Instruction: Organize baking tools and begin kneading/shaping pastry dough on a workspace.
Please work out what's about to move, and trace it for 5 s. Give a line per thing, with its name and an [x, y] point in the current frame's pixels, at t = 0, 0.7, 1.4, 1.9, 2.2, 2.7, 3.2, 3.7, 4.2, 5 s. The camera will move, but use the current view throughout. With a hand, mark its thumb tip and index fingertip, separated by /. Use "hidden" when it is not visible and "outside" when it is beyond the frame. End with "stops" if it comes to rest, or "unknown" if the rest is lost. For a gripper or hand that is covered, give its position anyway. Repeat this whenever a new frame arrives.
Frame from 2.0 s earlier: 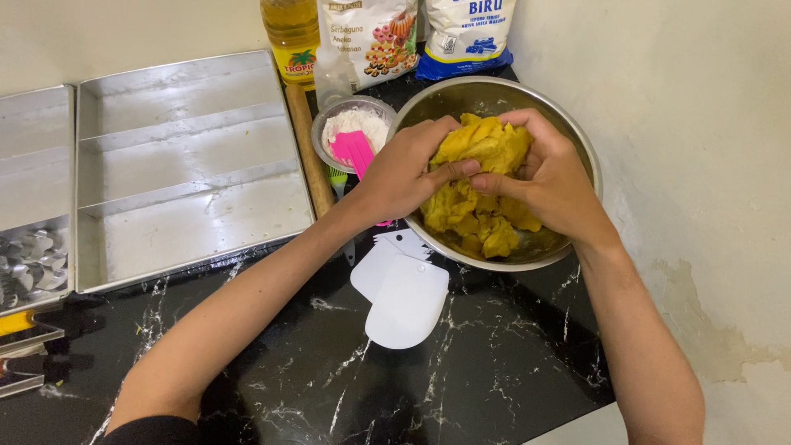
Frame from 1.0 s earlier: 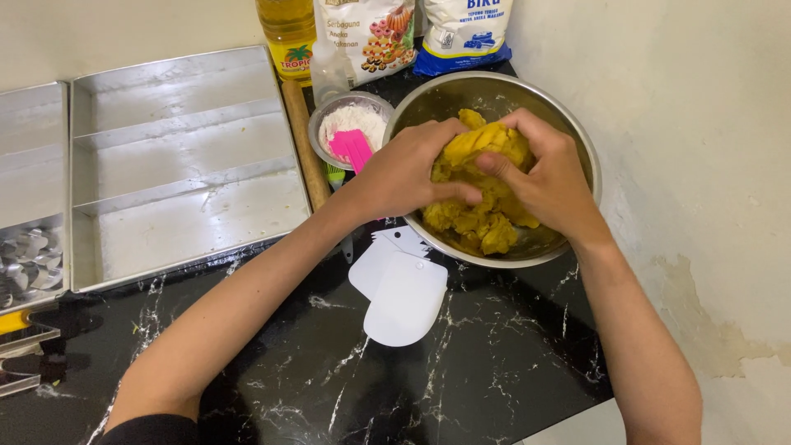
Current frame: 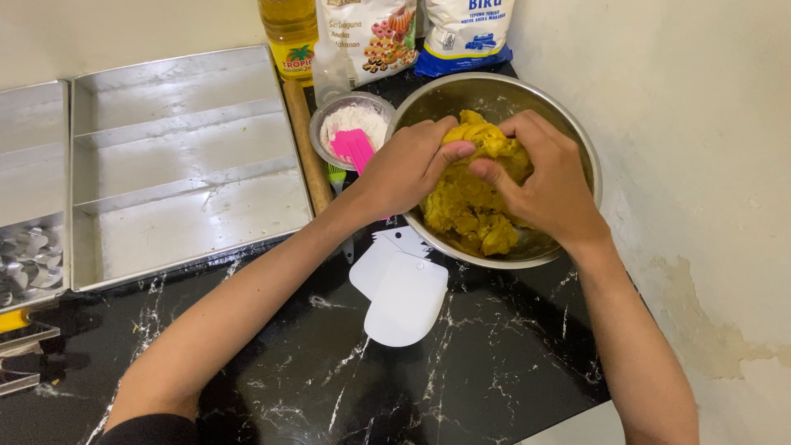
yellow dough lump: [494, 146] [498, 158] [530, 149] [529, 150] [514, 144] [487, 164] [480, 166] [469, 144] [467, 138] [458, 134]
left hand: [470, 146]/[453, 142] [465, 148]/[464, 150] [473, 158]/[461, 145] [485, 172]/[486, 115] [517, 233]/[510, 109] [491, 202]/[497, 99] [482, 207]/[494, 125] [497, 184]/[479, 106] [495, 171]/[490, 116] [474, 130]/[481, 116]
right hand: [473, 160]/[496, 138] [488, 159]/[493, 159] [536, 114]/[522, 121] [513, 128]/[513, 128] [536, 115]/[501, 109] [575, 95]/[461, 114] [547, 118]/[473, 133] [544, 116]/[477, 124] [541, 117]/[497, 108] [525, 120]/[494, 112]

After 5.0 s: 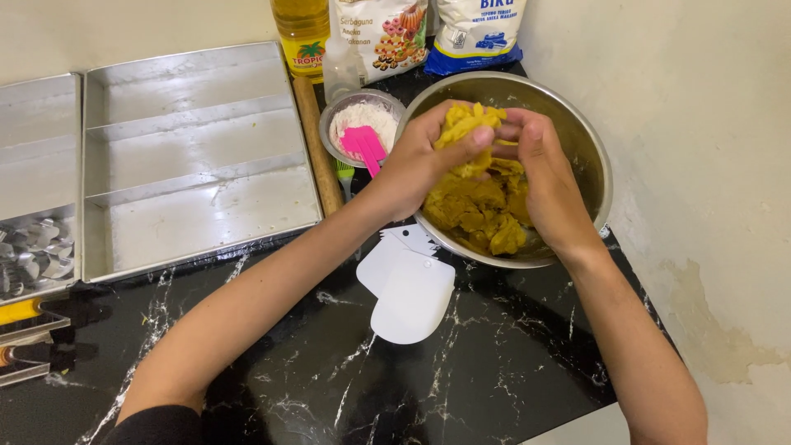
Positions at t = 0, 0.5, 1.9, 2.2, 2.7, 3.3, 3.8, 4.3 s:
yellow dough lump: [467, 136] [464, 145] [488, 136] [503, 150] [521, 168] [531, 170] [491, 151] [439, 142]
left hand: [484, 133]/[491, 118] [482, 118]/[494, 139] [456, 108]/[476, 99] [476, 135]/[492, 100] [450, 111]/[479, 101] [456, 107]/[466, 87] [521, 197]/[488, 97] [439, 103]/[449, 109]
right hand: [535, 123]/[503, 115] [525, 124]/[492, 118] [481, 155]/[504, 99] [498, 140]/[489, 110] [489, 159]/[482, 157] [497, 160]/[502, 181] [566, 109]/[471, 123] [542, 130]/[465, 122]

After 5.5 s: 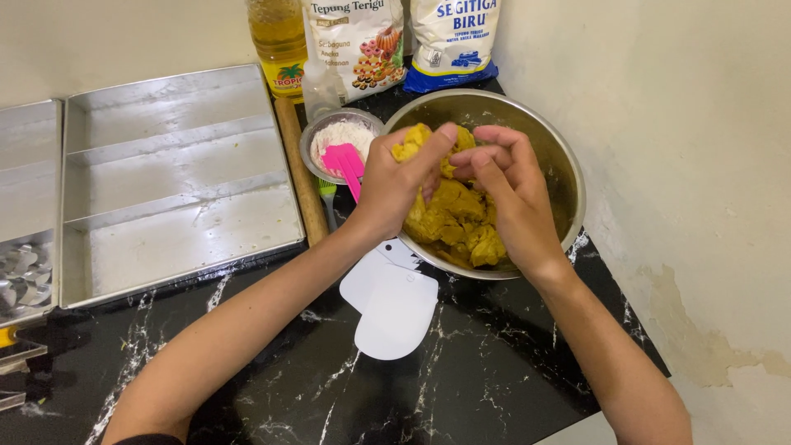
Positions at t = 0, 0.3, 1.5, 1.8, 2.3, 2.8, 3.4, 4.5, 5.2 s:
yellow dough lump: [417, 151] [422, 148] [502, 168] [504, 176] [499, 181] [506, 166] [415, 141] [425, 140] [500, 185]
left hand: [446, 133]/[439, 169] [398, 108]/[418, 114] [432, 138]/[437, 109] [431, 139]/[439, 113] [434, 142]/[447, 123] [461, 164]/[454, 120] [413, 120]/[428, 111] [390, 108]/[431, 111] [425, 142]/[454, 106]
right hand: [480, 156]/[476, 135] [468, 166]/[483, 110] [534, 128]/[483, 140] [526, 134]/[477, 153] [487, 160]/[475, 192] [538, 122]/[483, 165] [530, 152]/[468, 113] [475, 164]/[470, 119] [515, 133]/[486, 148]

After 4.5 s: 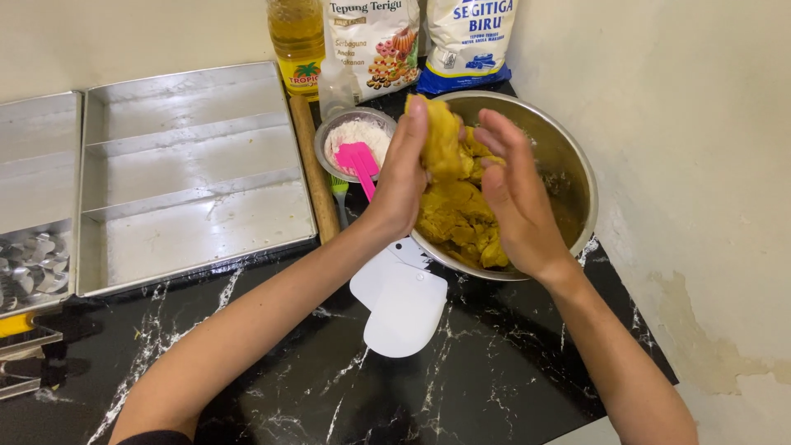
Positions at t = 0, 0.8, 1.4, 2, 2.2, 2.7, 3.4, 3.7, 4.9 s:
yellow dough lump: [441, 140] [515, 187] [537, 182] [476, 166] [470, 167] [429, 151] [431, 167] [431, 173] [512, 174]
left hand: [409, 107]/[447, 111] [445, 141]/[472, 107] [451, 141]/[470, 112] [486, 238]/[482, 116] [475, 209]/[478, 107] [453, 130]/[450, 111] [460, 132]/[465, 163] [463, 138]/[457, 177] [437, 127]/[460, 98]
right hand: [494, 165]/[488, 120] [532, 135]/[502, 150] [517, 142]/[507, 185] [569, 133]/[469, 136] [559, 147]/[470, 146] [515, 150]/[483, 149] [529, 143]/[492, 150] [524, 145]/[489, 155] [520, 137]/[490, 151]

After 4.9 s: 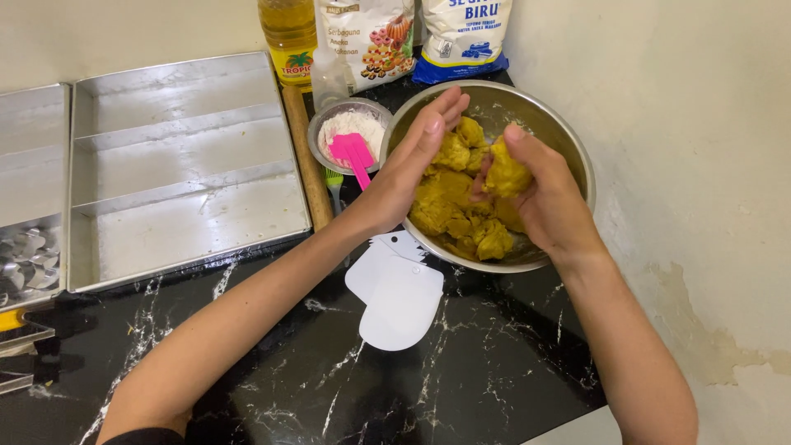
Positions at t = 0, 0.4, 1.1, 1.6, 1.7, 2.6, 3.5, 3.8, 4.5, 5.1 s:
yellow dough lump: [508, 167] [525, 182] [503, 171] [432, 143] [429, 146] [420, 136] [417, 135] [419, 129] [414, 131] [413, 133]
left hand: [431, 119]/[454, 89] [437, 118]/[464, 100] [491, 179]/[480, 122] [429, 119]/[430, 101] [436, 120]/[433, 106] [446, 113]/[436, 101] [443, 113]/[432, 103] [462, 126]/[443, 106] [441, 121]/[434, 107] [440, 115]/[430, 104]
right hand: [516, 129]/[486, 143] [530, 130]/[508, 165] [570, 106]/[511, 146] [499, 139]/[484, 131] [475, 170]/[474, 156] [448, 159]/[487, 159] [447, 141]/[457, 135] [476, 123]/[487, 120] [468, 174]/[468, 166] [470, 204]/[438, 177]

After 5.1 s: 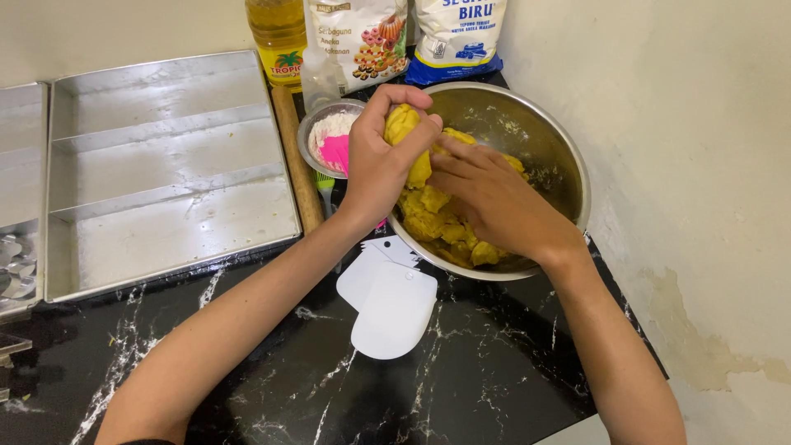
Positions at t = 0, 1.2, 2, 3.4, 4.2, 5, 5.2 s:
yellow dough lump: [407, 138] [408, 139] [423, 144] [430, 151] [430, 151] [428, 147] [432, 153]
large mass of yellow dough: [442, 215] [448, 211] [460, 217] stops
small yellow dough piece: hidden [462, 151] [474, 133] [474, 143] [481, 148] [527, 117] [517, 120]
left hand: [434, 120]/[424, 108] [436, 123]/[426, 109] [466, 144]/[465, 118] [475, 149]/[456, 132] [472, 157]/[459, 129] [468, 154]/[451, 133] [470, 168]/[458, 134]
right hand: [465, 210]/[432, 183] [474, 169]/[467, 148] [472, 144]/[477, 133] [476, 160]/[483, 134] [467, 156]/[478, 125] [511, 122]/[505, 105] [506, 123]/[498, 111]

